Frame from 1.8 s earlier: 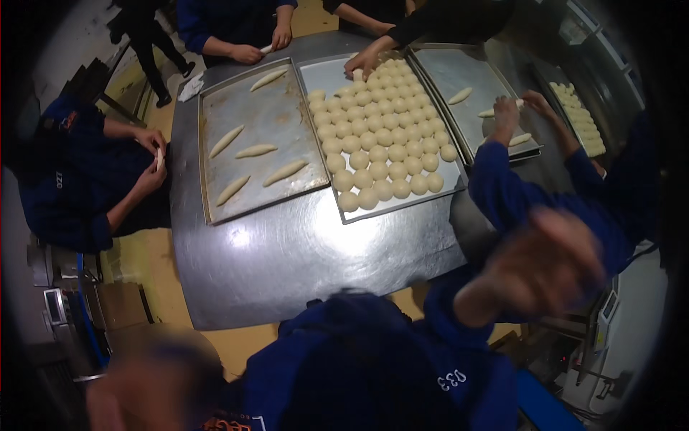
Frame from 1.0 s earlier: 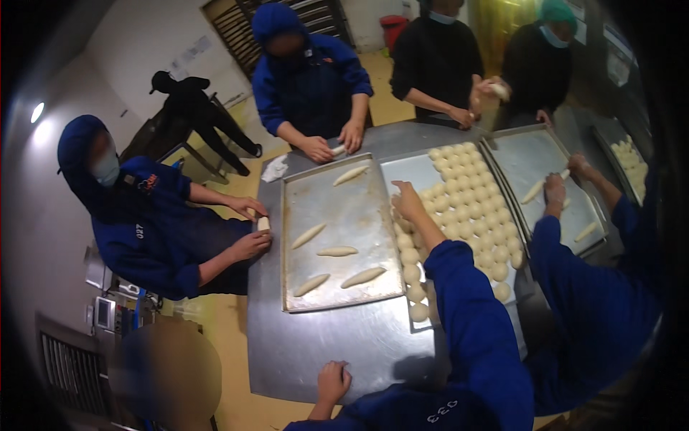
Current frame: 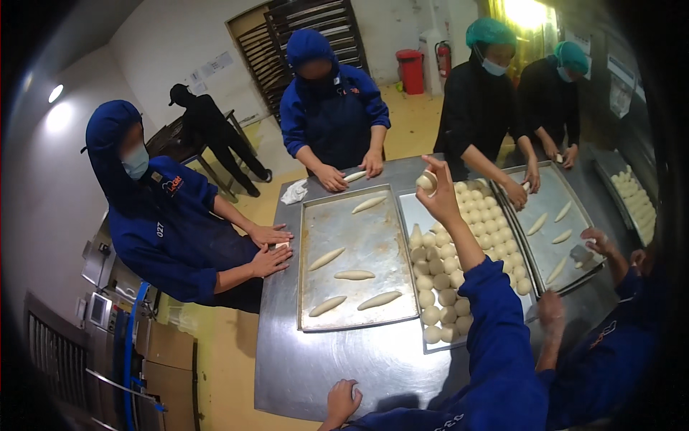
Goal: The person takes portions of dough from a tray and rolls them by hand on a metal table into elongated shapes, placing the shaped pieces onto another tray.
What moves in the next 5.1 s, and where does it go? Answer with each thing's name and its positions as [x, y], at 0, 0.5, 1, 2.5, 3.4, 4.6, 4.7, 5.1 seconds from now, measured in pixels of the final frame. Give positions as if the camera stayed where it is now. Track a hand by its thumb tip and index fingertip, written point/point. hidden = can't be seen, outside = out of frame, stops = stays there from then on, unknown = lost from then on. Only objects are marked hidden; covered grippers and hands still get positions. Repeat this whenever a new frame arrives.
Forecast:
pale dough piece: [426, 182] [395, 295] [360, 380] [363, 369] [366, 374] [364, 390] [365, 399] [364, 398]
left hand: [358, 389]/[356, 383] [358, 372]/[375, 368] [367, 381]/[362, 367] [364, 365]/[362, 358] [365, 388]/[366, 374] [370, 393]/[371, 376] [370, 404]/[373, 387] [370, 399]/[369, 379]
right hand: [421, 189]/[425, 158] [357, 396]/[351, 369] [377, 384]/[377, 368] [380, 362]/[379, 353] [391, 386]/[386, 373] [377, 392]/[373, 366] [378, 403]/[372, 376] [377, 401]/[373, 368]

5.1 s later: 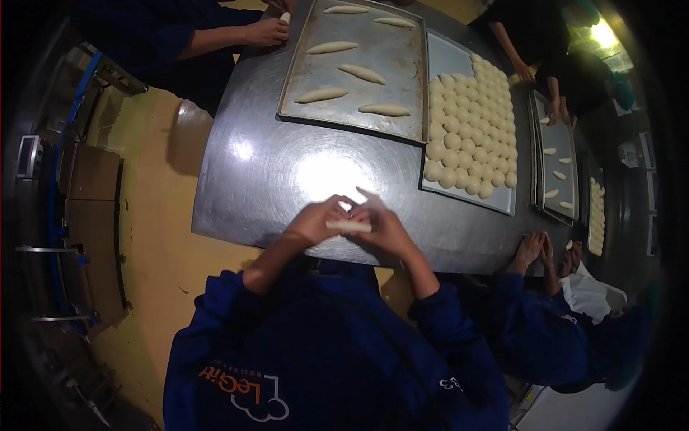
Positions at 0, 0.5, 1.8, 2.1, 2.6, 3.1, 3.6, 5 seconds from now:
pale dough piece: [349, 226] [349, 208] [344, 218] [349, 218] [347, 230] [348, 224] [347, 225] [344, 211]
left hand: [343, 231]/[347, 204] [334, 217]/[346, 193] [338, 196]/[337, 168] [347, 225]/[351, 188] [340, 240]/[352, 204] [338, 223]/[341, 191] [333, 228]/[345, 206] [312, 211]/[313, 204]
right hand: [352, 235]/[356, 190] [366, 224]/[368, 194] [369, 209]/[377, 180] [354, 221]/[358, 192] [351, 240]/[348, 214] [361, 216]/[367, 194] [352, 233]/[355, 201] [373, 223]/[375, 214]

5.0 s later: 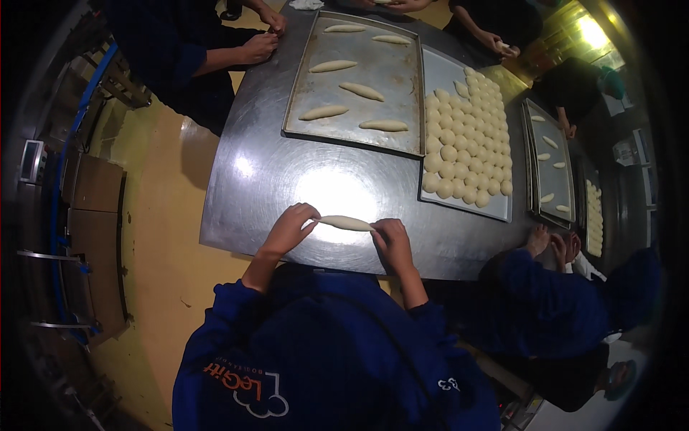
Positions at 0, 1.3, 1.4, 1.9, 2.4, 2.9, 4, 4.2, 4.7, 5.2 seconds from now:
pale dough piece: [346, 223] [344, 230] [345, 233] [360, 212] [385, 106] [387, 74] [387, 66] stops
left hand: [315, 223]/[317, 217] [332, 230]/[338, 215] [332, 232]/[338, 218] [351, 219]/[353, 207] [370, 113]/[372, 102] [368, 83]/[369, 75] [360, 106]/[364, 89] [360, 201]/[367, 189] [316, 219]/[319, 215] [304, 215]/[304, 210]
right hand: [374, 234]/[375, 225] [354, 240]/[350, 215] [353, 243]/[349, 218] [367, 231]/[364, 208] [395, 130]/[397, 110] [395, 89]/[394, 81] [410, 103]/[413, 89] [410, 191]/[411, 184] [380, 233]/[380, 230] [384, 195]/[382, 189]

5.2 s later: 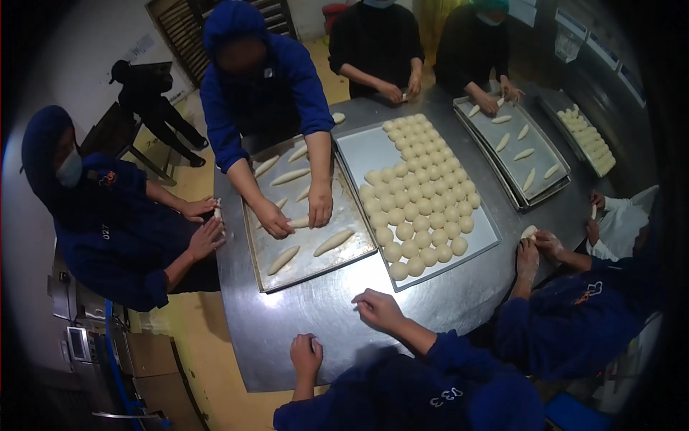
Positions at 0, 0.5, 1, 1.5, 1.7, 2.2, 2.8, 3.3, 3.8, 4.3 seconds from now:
pale dough piece: [374, 177] [374, 177] [371, 180] [373, 148] [386, 119] [318, 303] [277, 352] [274, 380] [286, 388] [285, 410]
left hand: [315, 342]/[313, 338] [311, 346]/[307, 344] [314, 347]/[309, 345] [315, 341]/[311, 339] [315, 337]/[311, 336] [326, 331]/[326, 323] [284, 359]/[275, 338] [282, 378]/[277, 358] [295, 388]/[283, 368] [295, 417]/[284, 389]
right hand: [361, 305]/[357, 301] [371, 178]/[367, 167] [373, 183]/[368, 180] [377, 158]/[372, 149] [385, 122]/[378, 109] [332, 297]/[309, 281] [312, 352]/[301, 339] [280, 373]/[266, 353] [310, 381]/[292, 373] [314, 404]/[300, 396]

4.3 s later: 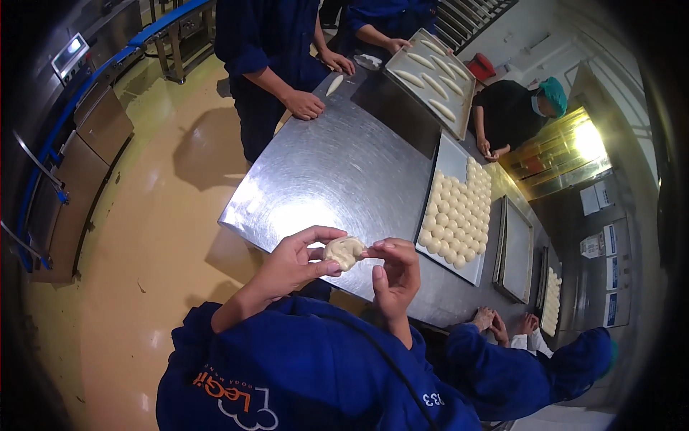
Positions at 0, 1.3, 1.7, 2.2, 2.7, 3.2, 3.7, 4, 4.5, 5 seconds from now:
pale dough piece: [346, 252] [352, 266] [354, 250] [356, 229] [354, 234] [361, 236] [355, 238] [350, 240] [335, 271] [356, 240]
left hand: [340, 269]/[345, 234] [345, 279]/[349, 248] [346, 258]/[354, 234] [349, 229]/[352, 221] [322, 231]/[340, 227] [335, 245]/[348, 230] [328, 238]/[341, 230] [344, 231]/[351, 210] [321, 275]/[336, 254] [339, 235]/[350, 216]
right hand: [370, 268]/[381, 246] [372, 271]/[376, 246] [355, 260]/[354, 244] [359, 236]/[364, 228] [366, 254]/[365, 240] [359, 257]/[364, 242] [370, 253]/[372, 241] [357, 234]/[373, 212] [336, 279]/[347, 249] [357, 245]/[369, 226]

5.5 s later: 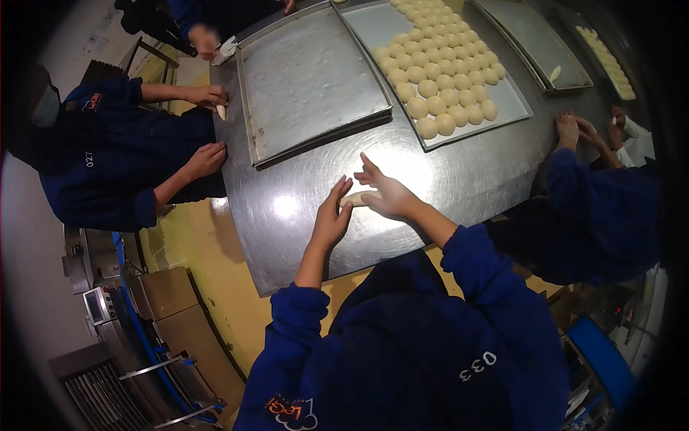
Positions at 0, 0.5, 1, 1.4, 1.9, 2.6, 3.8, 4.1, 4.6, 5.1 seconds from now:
pale dough piece: [361, 199] [363, 221] [368, 219] [368, 218] [369, 229] stops
left hand: [351, 203]/[345, 178] [359, 230]/[352, 197] [338, 208]/[322, 184] [364, 224]/[346, 190] [364, 235]/[355, 199] [349, 243]/[346, 228] [350, 254]/[347, 233] [350, 253]/[349, 233] [358, 245]/[345, 219] [367, 239]/[363, 214]
right hand: [365, 198]/[365, 155] [371, 228]/[356, 184] [378, 189]/[373, 158] [372, 221]/[360, 191] [376, 230]/[364, 205] [398, 222]/[396, 212] [400, 236]/[406, 205] [401, 236]/[406, 206] [396, 226]/[389, 193] [388, 227]/[358, 196]

